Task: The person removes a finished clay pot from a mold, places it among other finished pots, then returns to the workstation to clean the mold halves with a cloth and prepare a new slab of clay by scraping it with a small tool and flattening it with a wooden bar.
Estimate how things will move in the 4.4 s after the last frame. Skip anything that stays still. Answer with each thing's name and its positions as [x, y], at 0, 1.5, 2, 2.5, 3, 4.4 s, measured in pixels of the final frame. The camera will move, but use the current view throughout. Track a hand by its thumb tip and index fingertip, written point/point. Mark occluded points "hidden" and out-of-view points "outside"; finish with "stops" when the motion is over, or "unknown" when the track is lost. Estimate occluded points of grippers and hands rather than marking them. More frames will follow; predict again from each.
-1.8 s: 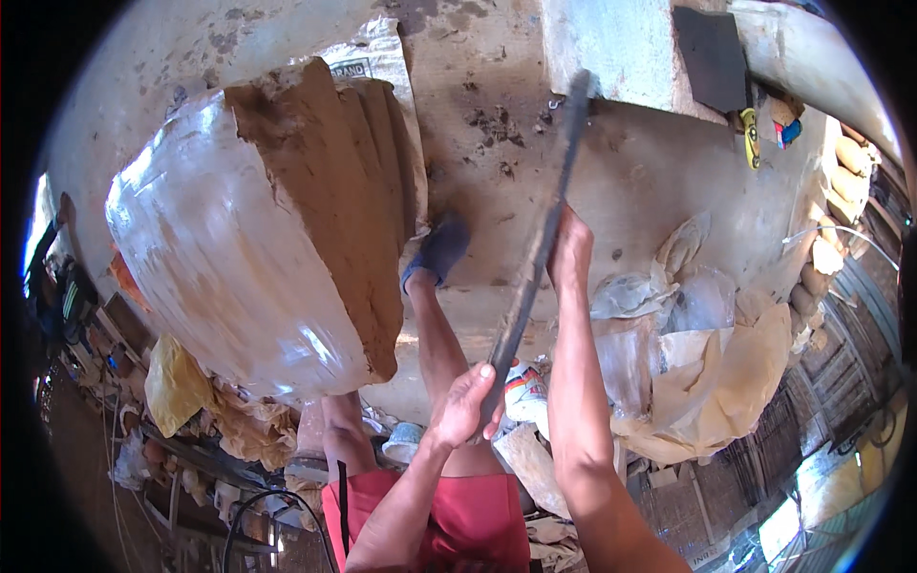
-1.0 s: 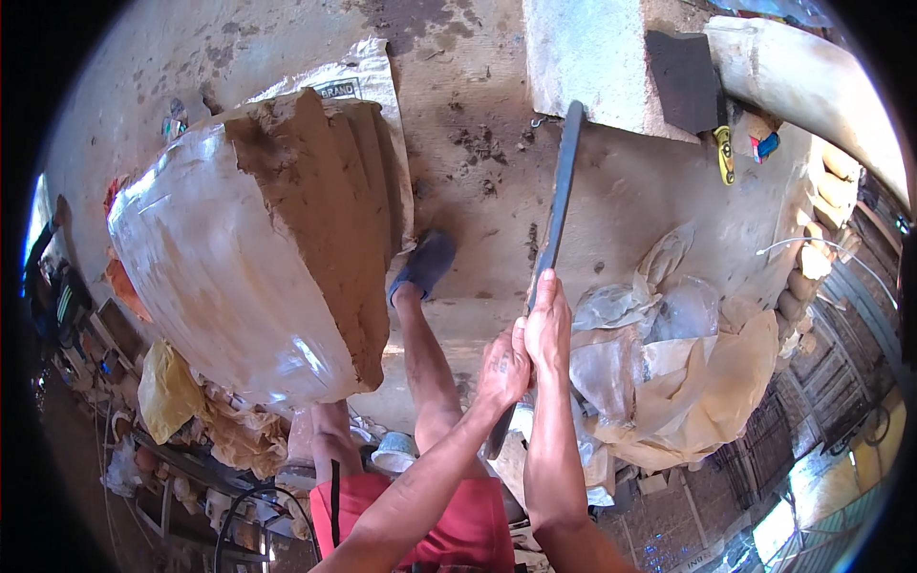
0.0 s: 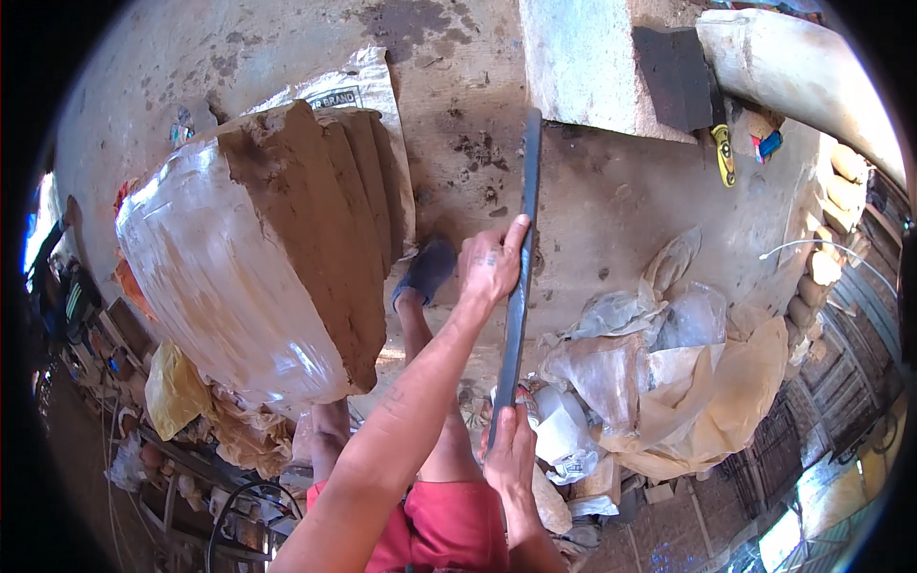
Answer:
long dark wooden bar (clay cutter): [521, 279] [224, 216] [185, 186] [197, 195] [205, 200] [275, 341]
left hand: [525, 217]/[507, 245] [109, 270]/[87, 253] [113, 256]/[103, 235] [123, 260]/[120, 236] [125, 256]/[119, 237] [186, 353]/[184, 340]
right hand: [505, 406]/[492, 419] [456, 253]/[425, 196] [271, 133]/[241, 97] [275, 139]/[259, 107] [301, 164]/[275, 126] [408, 355]/[401, 329]

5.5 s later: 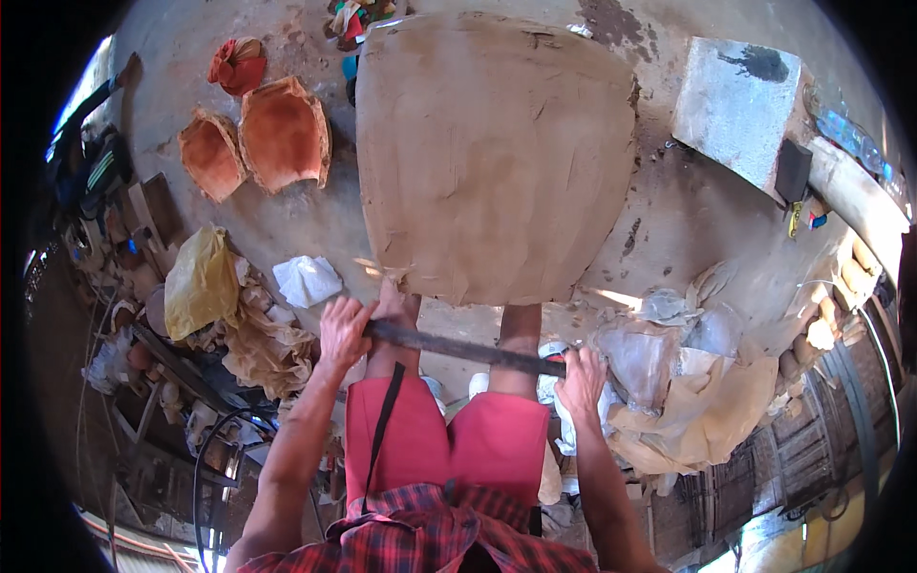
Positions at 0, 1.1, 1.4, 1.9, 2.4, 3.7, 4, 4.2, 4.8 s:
long dark wooden bar (clay cutter): [461, 348] [645, 203] [645, 203] [645, 203] [645, 203] hidden hidden hidden hidden
flat clay slab: [494, 158] [494, 158] [494, 158] [489, 163] [495, 174] [325, 461] [237, 331] [248, 221] [249, 168]
left hand: [363, 332]/[373, 301] [448, 301]/[448, 283] [429, 288]/[434, 269] [445, 323]/[473, 279] [438, 314]/[487, 288] [242, 546]/[271, 459] [195, 434]/[208, 332] [195, 294]/[218, 208] [205, 193]/[234, 151]
right hand: [562, 379]/[570, 360] [628, 225]/[635, 229] [548, 308]/[531, 305] [494, 304]/[500, 312] [525, 323]/[502, 275] [364, 450]/[356, 387] [277, 367]/[270, 308] [260, 235]/[266, 197] [234, 166]/[261, 145]

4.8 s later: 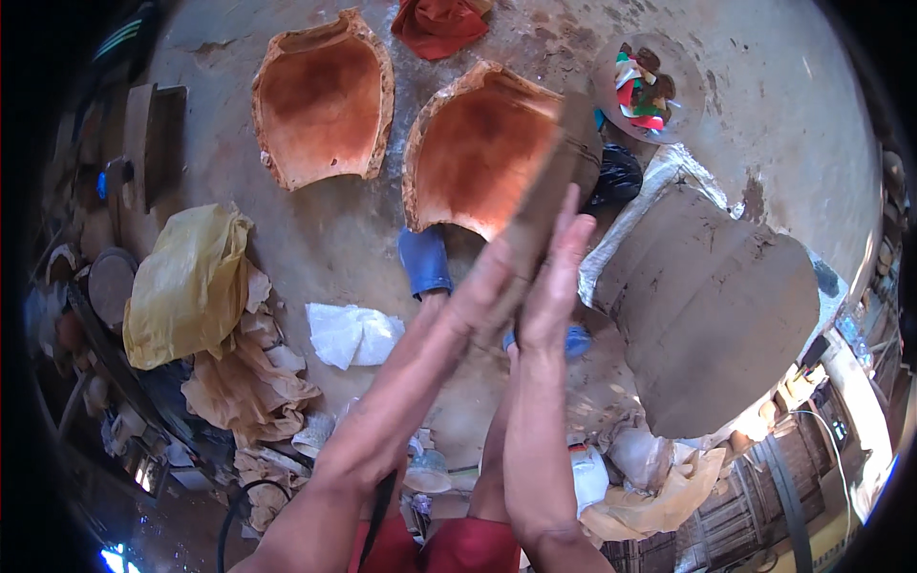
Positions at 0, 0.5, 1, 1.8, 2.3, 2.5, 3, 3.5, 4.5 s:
flat clay slab: [542, 215] [497, 161] [509, 160] [494, 166] stops
small red plastic scraper: [564, 256] [564, 256] [564, 256] [564, 256] [564, 256] [563, 256] [673, 110] [696, 111] [808, 266]
left hand: [509, 229]/[537, 167] [397, 136]/[425, 142] [446, 181]/[453, 142] [428, 161]/[420, 129] [415, 165]/[387, 121] [447, 260]/[438, 215] [542, 372]/[542, 341] [566, 328]/[559, 300] [789, 256]/[771, 222]
right hand: [597, 226]/[568, 190] [575, 190]/[592, 186] [532, 202]/[555, 210] [547, 191]/[570, 200] [589, 242]/[590, 251] [544, 246]/[553, 261] [668, 115]/[670, 119] [685, 114]/[685, 117] [799, 274]/[794, 264]

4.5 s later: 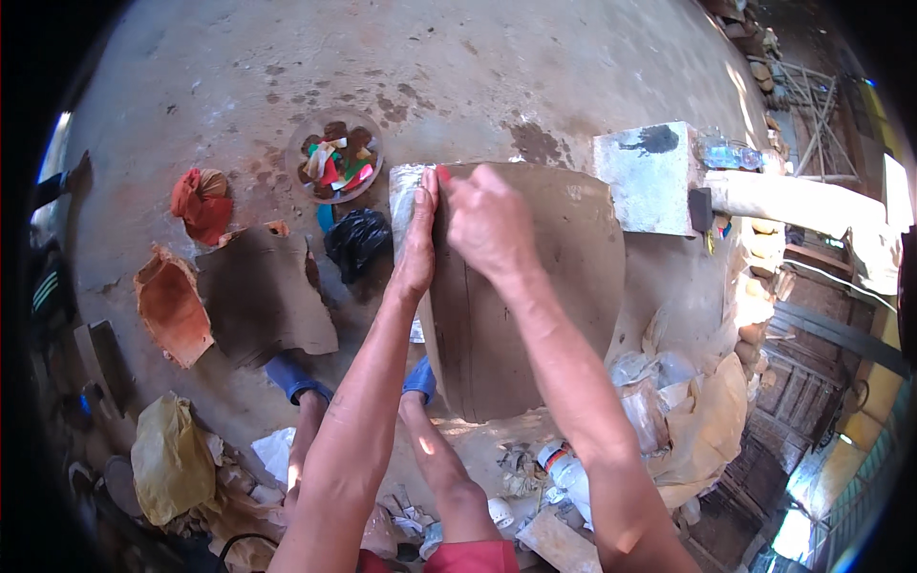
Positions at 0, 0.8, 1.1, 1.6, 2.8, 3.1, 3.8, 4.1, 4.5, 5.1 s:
small red plastic scraper: [444, 176] [525, 170] [501, 363] [537, 222] [581, 243] [590, 386] [430, 398] [614, 378] [544, 156] [470, 443]
left hand: [420, 191]/[432, 172] [450, 403]/[489, 379] [425, 406]/[465, 374] [454, 420]/[503, 392] [491, 408]/[528, 391] [491, 406]/[528, 396] [384, 405]/[417, 391] [438, 393]/[477, 388] [434, 397]/[476, 387] [392, 410]/[424, 405]
right hand: [470, 186]/[466, 182] [552, 181]/[542, 173] [513, 368]/[502, 351] [565, 239]/[551, 225] [608, 249]/[595, 239] [591, 391]/[585, 382] [448, 420]/[453, 408] [608, 373]/[610, 375] [550, 181]/[547, 178] [476, 455]/[468, 438]

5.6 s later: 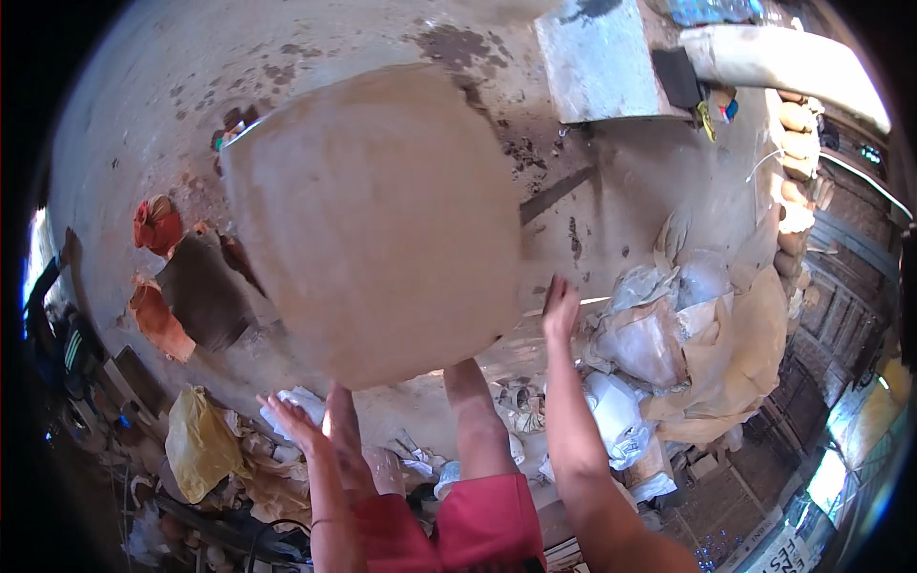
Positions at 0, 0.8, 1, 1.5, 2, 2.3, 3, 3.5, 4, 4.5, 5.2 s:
long dark wooden bar (clay cutter): [553, 195] [635, 251] [645, 262] [678, 208] [416, 66] [263, 122] [249, 123] [249, 126] [273, 126] [289, 132] [332, 215]
left hand: [266, 404]/[263, 398] [605, 153]/[595, 153] [610, 161]/[613, 173] [655, 331]/[652, 338] [380, 174]/[353, 47] [198, 216]/[192, 167] [193, 216]/[195, 183] [196, 219]/[201, 191] [211, 216]/[215, 187] [215, 212]/[220, 188] [247, 269]/[249, 246]
right hand: [543, 280]/[544, 288] [597, 402]/[626, 359] [592, 416]/[626, 370] [663, 357]/[670, 320] [606, 191]/[617, 127] [494, 95]/[484, 53] [472, 75]/[442, 55] [471, 82]/[444, 63] [506, 99]/[478, 72] [524, 97]/[507, 77] [550, 181]/[539, 158]

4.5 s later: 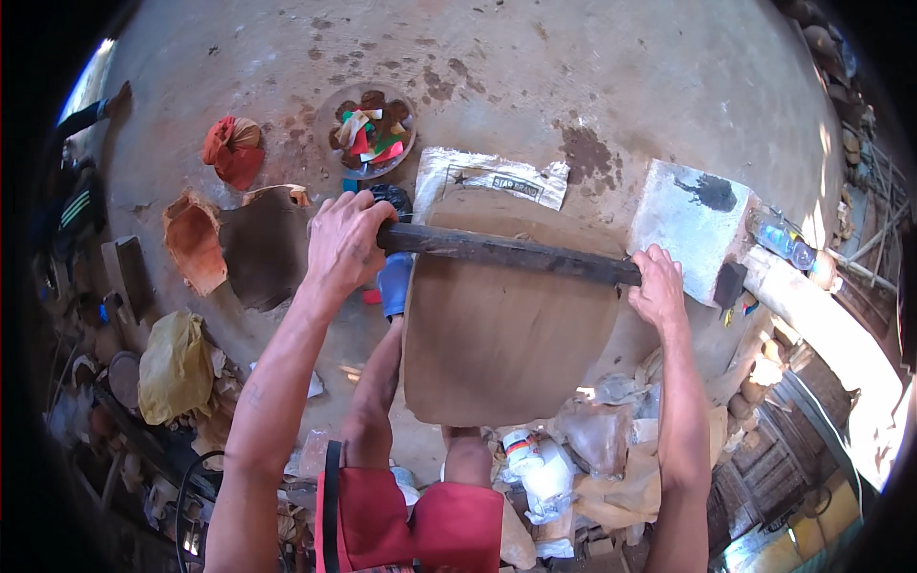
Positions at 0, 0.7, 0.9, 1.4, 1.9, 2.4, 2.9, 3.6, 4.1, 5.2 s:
long dark wooden bar (clay cutter): [507, 252] [505, 336] [502, 362] [487, 421] [476, 444] [518, 426] [611, 340] [605, 335] [605, 335] hidden
flat clay slab: hidden [500, 313] [500, 313] [500, 313] [500, 313] [500, 313] [500, 313] [496, 316] [511, 348] [520, 439]
left hand: [372, 243]/[388, 224] [378, 307]/[391, 290] [375, 332]/[392, 316] [377, 391]/[389, 381] [379, 427]/[389, 412] [460, 468]/[462, 457] [486, 447]/[489, 431] [444, 432]/[455, 408] [464, 437]/[493, 413] [527, 511]/[564, 447]
right hand: [639, 290]/[637, 268] [618, 342]/[619, 324] [606, 367]/[609, 349] [569, 422]/[572, 406] [542, 449]/[548, 436] [555, 491]/[563, 483] [585, 335]/[584, 333] [511, 409]/[502, 403] [514, 438]/[503, 437] [476, 511]/[480, 475]

